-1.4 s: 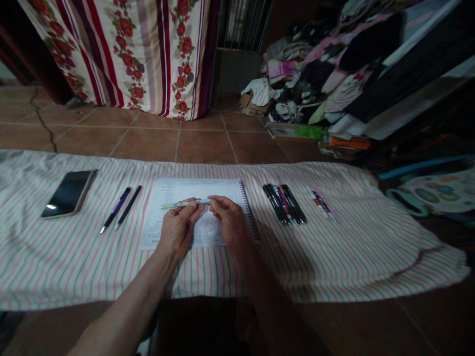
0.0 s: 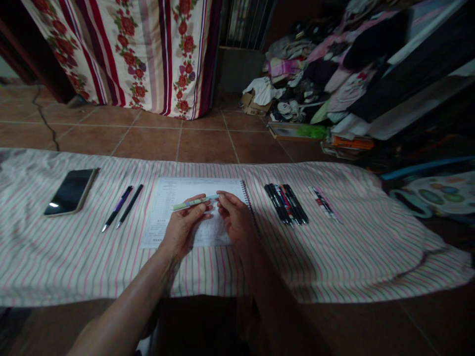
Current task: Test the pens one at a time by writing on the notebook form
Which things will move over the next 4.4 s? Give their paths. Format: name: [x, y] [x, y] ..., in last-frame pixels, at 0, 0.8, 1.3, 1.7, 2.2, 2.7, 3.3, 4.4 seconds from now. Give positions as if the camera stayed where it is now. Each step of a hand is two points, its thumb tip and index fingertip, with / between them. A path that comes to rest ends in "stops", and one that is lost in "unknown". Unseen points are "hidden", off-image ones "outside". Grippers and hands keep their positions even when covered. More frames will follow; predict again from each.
light blue and green pen: [196, 202] [203, 208] stops
left hand: [206, 205]/[205, 197] [202, 215]/[206, 207] [196, 214]/[200, 205] [197, 216]/[202, 208] stops
right hand: [219, 196]/[218, 193] [214, 200]/[210, 194] [210, 197]/[209, 198] [210, 199]/[209, 199] [211, 196]/[207, 196] [210, 198]/[211, 204] [211, 198]/[208, 199] [210, 198]/[210, 203]

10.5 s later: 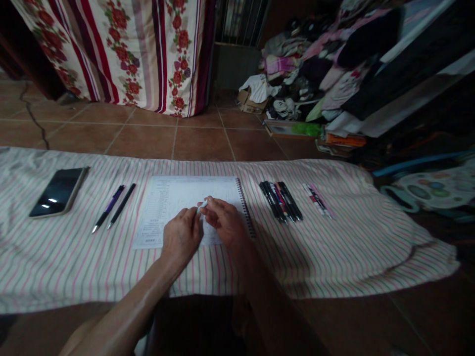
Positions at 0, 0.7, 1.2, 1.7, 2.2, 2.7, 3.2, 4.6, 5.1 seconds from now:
right hand: [207, 197]/[206, 201] [207, 198]/[206, 203] [207, 196]/[205, 200] [207, 199]/[206, 201] [207, 198]/[209, 202] [208, 197]/[208, 202] [212, 195]/[210, 198] [220, 194]/[216, 193] [223, 195]/[222, 192]

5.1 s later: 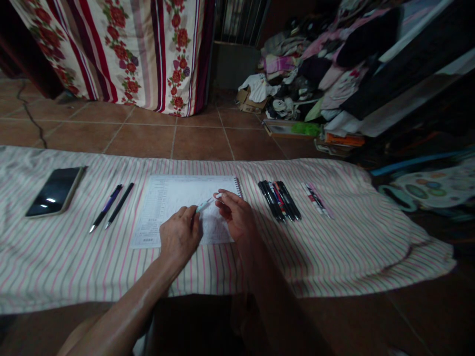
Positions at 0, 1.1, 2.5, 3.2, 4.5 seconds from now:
right hand: [221, 194]/[221, 191] [223, 196]/[222, 197] [226, 199]/[221, 195] [214, 206]/[208, 203] [219, 202]/[213, 202]

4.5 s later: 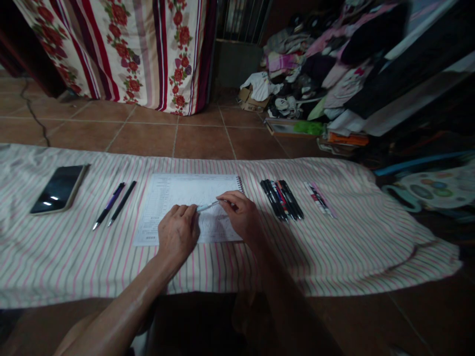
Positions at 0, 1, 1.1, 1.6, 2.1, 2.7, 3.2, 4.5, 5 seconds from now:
right hand: [222, 200]/[216, 200] [218, 202]/[211, 202] [218, 202]/[211, 202] [218, 204]/[211, 204] [216, 205]/[210, 205] [215, 206]/[210, 206] [218, 205]/[213, 205] [217, 209]/[216, 206] [228, 200]/[224, 199]

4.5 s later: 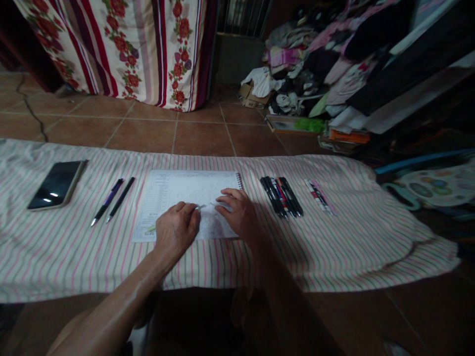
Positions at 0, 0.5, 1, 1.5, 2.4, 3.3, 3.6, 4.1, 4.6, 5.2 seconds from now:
light blue and green pen: [197, 208] [197, 208] [198, 208] [197, 208] [199, 208] [197, 209] [200, 209] [196, 209] [194, 207] [186, 204]
thin pen ink refill: hidden hidden hidden hidden [208, 206] [209, 205] [209, 207] [209, 206] [215, 203] [219, 199]
left hand: [196, 211]/[196, 212] [197, 212]/[197, 211] [197, 211]/[197, 211] [197, 211]/[197, 210] [199, 212]/[199, 207] [198, 211]/[199, 209] [199, 213]/[199, 210] [198, 211]/[198, 205] [195, 210]/[195, 206] [182, 212]/[188, 199]
right hand: [217, 206]/[215, 202] [227, 196]/[223, 196] [231, 196]/[228, 192] [225, 196]/[221, 193] [205, 207]/[202, 207] [214, 205]/[210, 199] [210, 207]/[206, 205] [216, 204]/[213, 203] [227, 201]/[223, 200] [227, 199]/[224, 199]

